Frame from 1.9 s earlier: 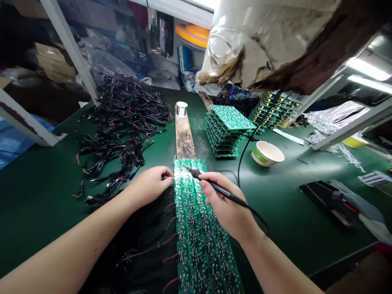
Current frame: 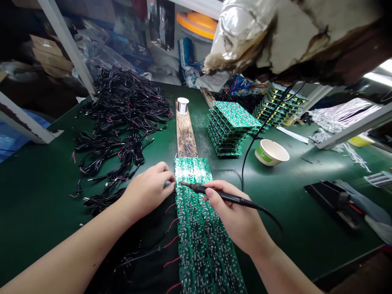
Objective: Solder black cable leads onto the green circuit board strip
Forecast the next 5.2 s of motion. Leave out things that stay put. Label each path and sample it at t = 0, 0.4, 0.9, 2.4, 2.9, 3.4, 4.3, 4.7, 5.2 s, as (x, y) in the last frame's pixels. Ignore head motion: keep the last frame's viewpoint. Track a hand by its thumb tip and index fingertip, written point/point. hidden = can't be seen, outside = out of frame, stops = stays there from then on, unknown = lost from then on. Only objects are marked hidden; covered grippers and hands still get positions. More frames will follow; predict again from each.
black soldering iron: (218, 194) (215, 191) (216, 191) (224, 164) (229, 178) (219, 181) (210, 176) (223, 163) (218, 162)
bundled black cable with leads: (112, 199) (112, 199) (112, 200) (120, 182) stops
left hand: (173, 182)/(172, 185) (173, 183)/(171, 186) (174, 183)/(172, 186) (167, 171)/(169, 175) (171, 174)/(173, 176) (173, 173)/(172, 176) (173, 171)/(171, 175) (172, 171)/(171, 175) (171, 166)/(172, 170)
right hand: (208, 190)/(202, 190) (208, 188)/(203, 188) (205, 188)/(201, 189) (213, 161)/(208, 158) (222, 175)/(215, 171) (212, 179)/(205, 177) (201, 175)/(195, 174) (215, 160)/(211, 160) (210, 158)/(207, 159)

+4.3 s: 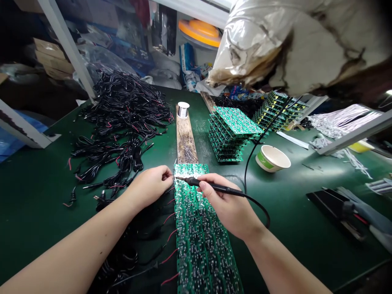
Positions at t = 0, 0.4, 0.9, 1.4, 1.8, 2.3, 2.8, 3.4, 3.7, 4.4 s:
black soldering iron: (211, 185) (225, 172) (219, 169) (220, 166) (214, 187) (211, 188) (222, 195) (213, 193) (212, 192) (221, 168)
right hand: (201, 184)/(195, 183) (216, 168)/(212, 168) (211, 166)/(207, 166) (209, 164)/(206, 162) (206, 185)/(200, 184) (203, 185)/(197, 186) (214, 191)/(207, 188) (204, 190)/(197, 188) (203, 190)/(197, 187) (213, 164)/(209, 164)

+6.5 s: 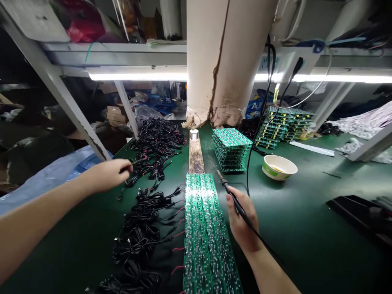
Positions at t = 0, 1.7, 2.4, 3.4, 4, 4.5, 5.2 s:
black soldering iron: (236, 203) (234, 203) (232, 202) (230, 194) (190, 179) (190, 178) (213, 175)
bundled black cable with leads: (136, 170) hidden (139, 173) hidden (171, 188) (173, 188) (152, 182)
right hand: (229, 200)/(227, 190) (227, 201)/(225, 191) (227, 202)/(224, 191) (221, 190)/(217, 183) (183, 182)/(180, 170) (183, 183)/(180, 171) (204, 174)/(202, 173)

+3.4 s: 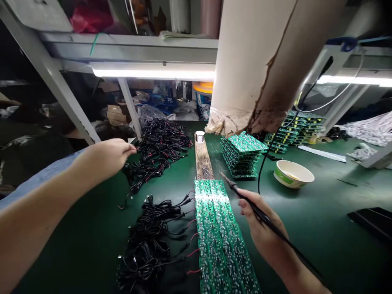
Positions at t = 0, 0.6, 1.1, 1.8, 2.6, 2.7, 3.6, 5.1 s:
black soldering iron: (252, 207) (201, 186) (201, 184) (228, 183) (220, 184) (219, 184) (232, 180) (220, 185)
bundled black cable with leads: hidden (180, 196) (182, 195) (157, 187) stops
right hand: (241, 202)/(235, 192) (193, 190)/(190, 176) (193, 190)/(190, 177) (218, 181)/(215, 179) (212, 183)/(208, 183) (212, 183)/(208, 183) (223, 176)/(220, 178) (212, 184)/(209, 186)

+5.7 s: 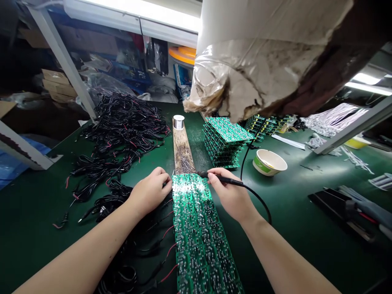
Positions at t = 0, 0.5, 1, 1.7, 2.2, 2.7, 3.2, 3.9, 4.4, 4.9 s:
black soldering iron: (219, 178) (217, 177) (253, 264) outside outside outside outside outside hidden hidden
bundled black cable with leads: (121, 188) (126, 190) (131, 193) stops
bundled black cable with leads: hidden (141, 193) (148, 249) outside outside outside outside outside outside outside
left hand: (171, 181)/(168, 187) (150, 174)/(147, 181) (163, 234)/(147, 244) outside outside outside outside outside outside outside
right hand: (210, 175)/(207, 176) (209, 174)/(206, 176) (231, 247)/(225, 235) outside outside outside outside outside outside outside

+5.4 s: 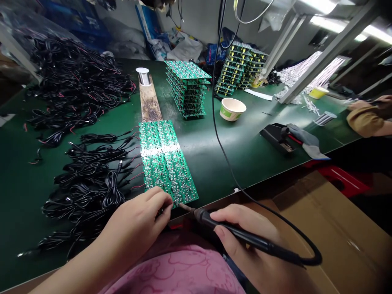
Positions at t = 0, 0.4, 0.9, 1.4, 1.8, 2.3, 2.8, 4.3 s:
black soldering iron: (238, 233) (246, 231) (237, 228) (244, 231) (240, 231) (249, 223) (244, 211) (235, 209)
bundled black cable with leads: (162, 212) (165, 211) (166, 212) (165, 212) (152, 212) (158, 200) (159, 198) (164, 196)
left hand: (168, 203)/(169, 209) (170, 205)/(172, 211) (171, 206)/(171, 212) (170, 205)/(169, 213) (164, 206)/(164, 202) (165, 190)/(168, 189) (167, 191)/(166, 197) (168, 191)/(164, 198)
right hand: (221, 226)/(213, 223) (227, 223)/(221, 220) (222, 223)/(214, 221) (226, 224)/(219, 219) (222, 224)/(215, 221) (229, 216)/(222, 211) (227, 206)/(220, 200) (218, 204)/(212, 199)

